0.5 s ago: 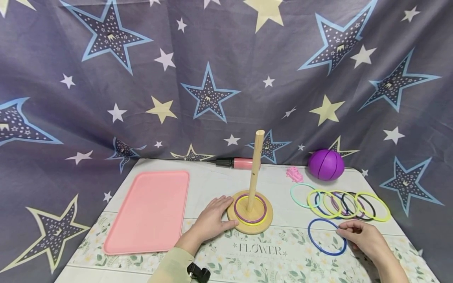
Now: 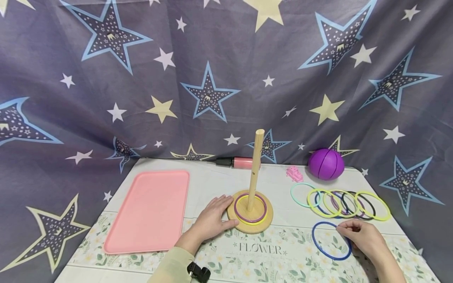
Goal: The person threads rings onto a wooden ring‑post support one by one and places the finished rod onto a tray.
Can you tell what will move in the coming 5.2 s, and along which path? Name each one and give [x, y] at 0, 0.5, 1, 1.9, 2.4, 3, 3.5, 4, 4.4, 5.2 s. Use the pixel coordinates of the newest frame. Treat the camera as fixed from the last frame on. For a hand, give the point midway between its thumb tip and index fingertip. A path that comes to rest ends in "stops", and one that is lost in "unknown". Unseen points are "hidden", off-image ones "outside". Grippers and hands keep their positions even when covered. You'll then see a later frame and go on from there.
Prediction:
blue ring: [331, 241] [335, 242] [335, 235] [319, 218] [309, 200] [291, 184] [282, 170] [274, 151] [264, 147] [257, 150]
right hand: [330, 227] [331, 226] [334, 221] [324, 203] [318, 188] [301, 171] [293, 159] [288, 143] [280, 139] [272, 146]

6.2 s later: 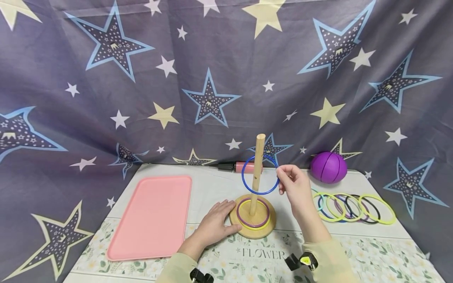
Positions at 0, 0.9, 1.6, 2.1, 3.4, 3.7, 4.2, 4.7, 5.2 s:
blue ring: [260, 175] [257, 192] [255, 203] [254, 207] stops
right hand: [272, 170] [267, 185] [263, 195] [262, 200] [262, 202] [262, 202] [261, 202] [262, 202] [272, 195]

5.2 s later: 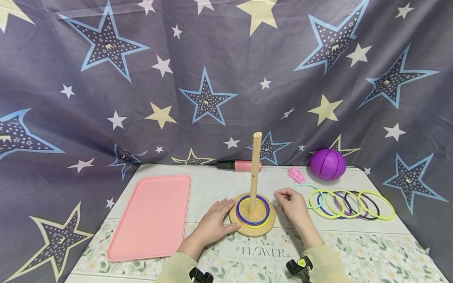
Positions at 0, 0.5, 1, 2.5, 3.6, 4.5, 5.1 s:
right hand: [270, 193] [293, 188] [315, 192] [336, 203] [338, 202] [335, 200] [332, 192]

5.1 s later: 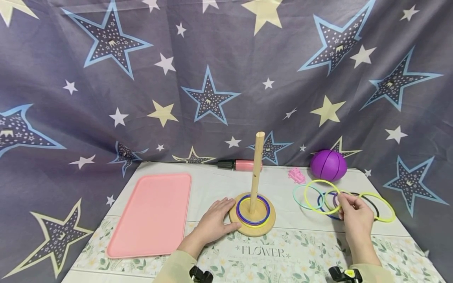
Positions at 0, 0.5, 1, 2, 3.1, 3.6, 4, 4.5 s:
yellow ring: [323, 197] [320, 186] [315, 174] [298, 155] [267, 146] [260, 151] [260, 159] [260, 170]
right hand: [332, 193] [331, 182] [327, 170] [312, 149] [282, 140] [274, 146] [272, 153] [271, 165]

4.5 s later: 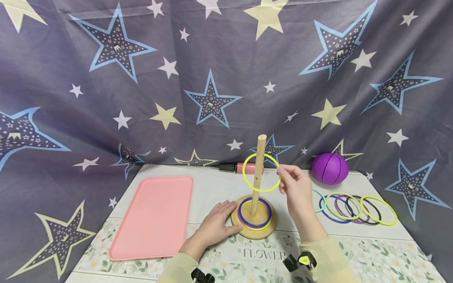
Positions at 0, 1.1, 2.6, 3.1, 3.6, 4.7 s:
yellow ring: [262, 172] [260, 194] [255, 209] stops
right hand: [273, 167] [269, 188] [263, 200] stops

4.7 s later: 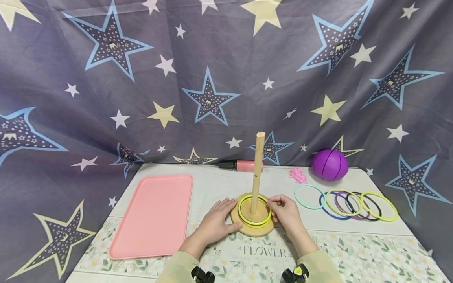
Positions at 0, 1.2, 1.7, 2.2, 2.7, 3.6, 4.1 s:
right hand: [263, 200] [302, 188] [316, 191] [319, 194] [318, 196] [317, 198] [318, 200]

